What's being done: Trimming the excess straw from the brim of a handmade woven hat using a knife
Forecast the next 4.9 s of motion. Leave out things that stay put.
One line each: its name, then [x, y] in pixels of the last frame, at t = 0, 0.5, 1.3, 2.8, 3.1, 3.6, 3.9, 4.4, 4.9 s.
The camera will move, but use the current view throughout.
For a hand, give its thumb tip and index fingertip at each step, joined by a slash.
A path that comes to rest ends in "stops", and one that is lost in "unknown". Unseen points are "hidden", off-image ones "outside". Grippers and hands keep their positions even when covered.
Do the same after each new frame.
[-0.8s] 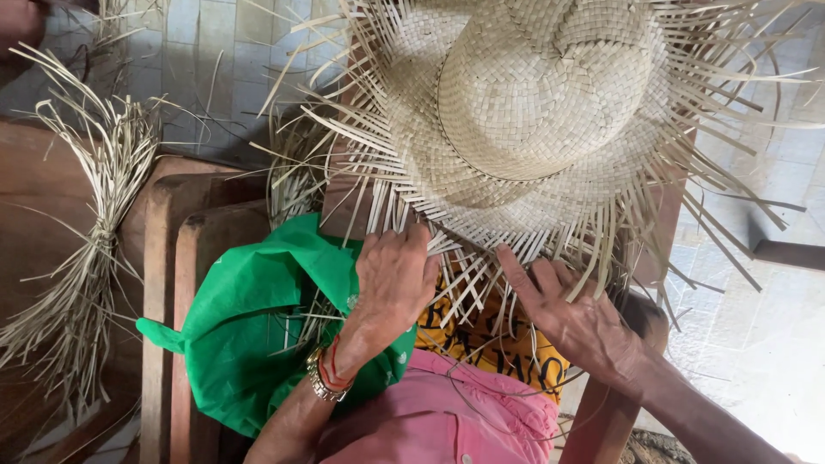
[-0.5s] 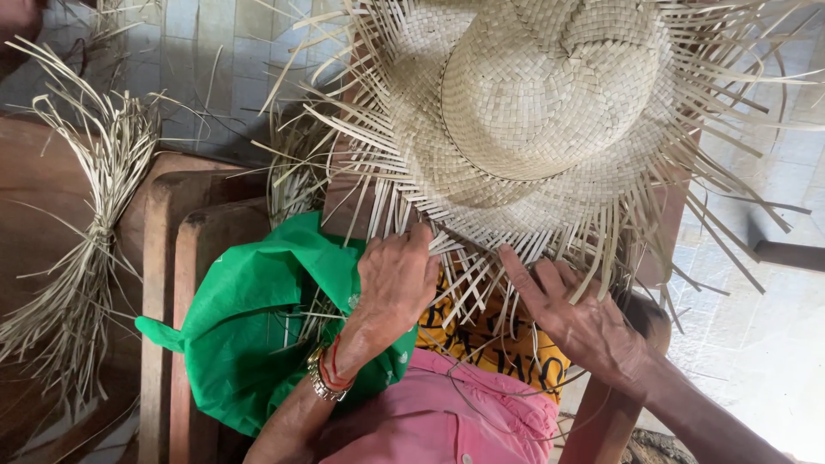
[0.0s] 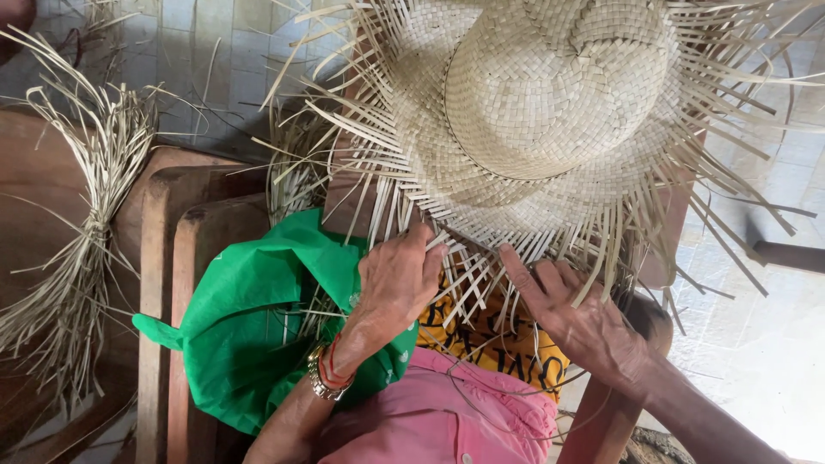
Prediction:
left hand: [442, 248]/[430, 245] [441, 250]/[429, 245] [443, 250]/[430, 243] [436, 246]/[425, 244] [436, 245]/[426, 247] [431, 251]/[438, 257] [434, 255]/[441, 262] [436, 252]/[445, 257] [497, 288]/[504, 300]
right hand: [554, 292]/[502, 257] [555, 294]/[503, 259] [553, 292]/[504, 258] [554, 292]/[504, 260] [556, 289]/[504, 257] [558, 286]/[506, 255] [567, 287]/[513, 256] [573, 287]/[517, 258] [580, 286]/[521, 257]

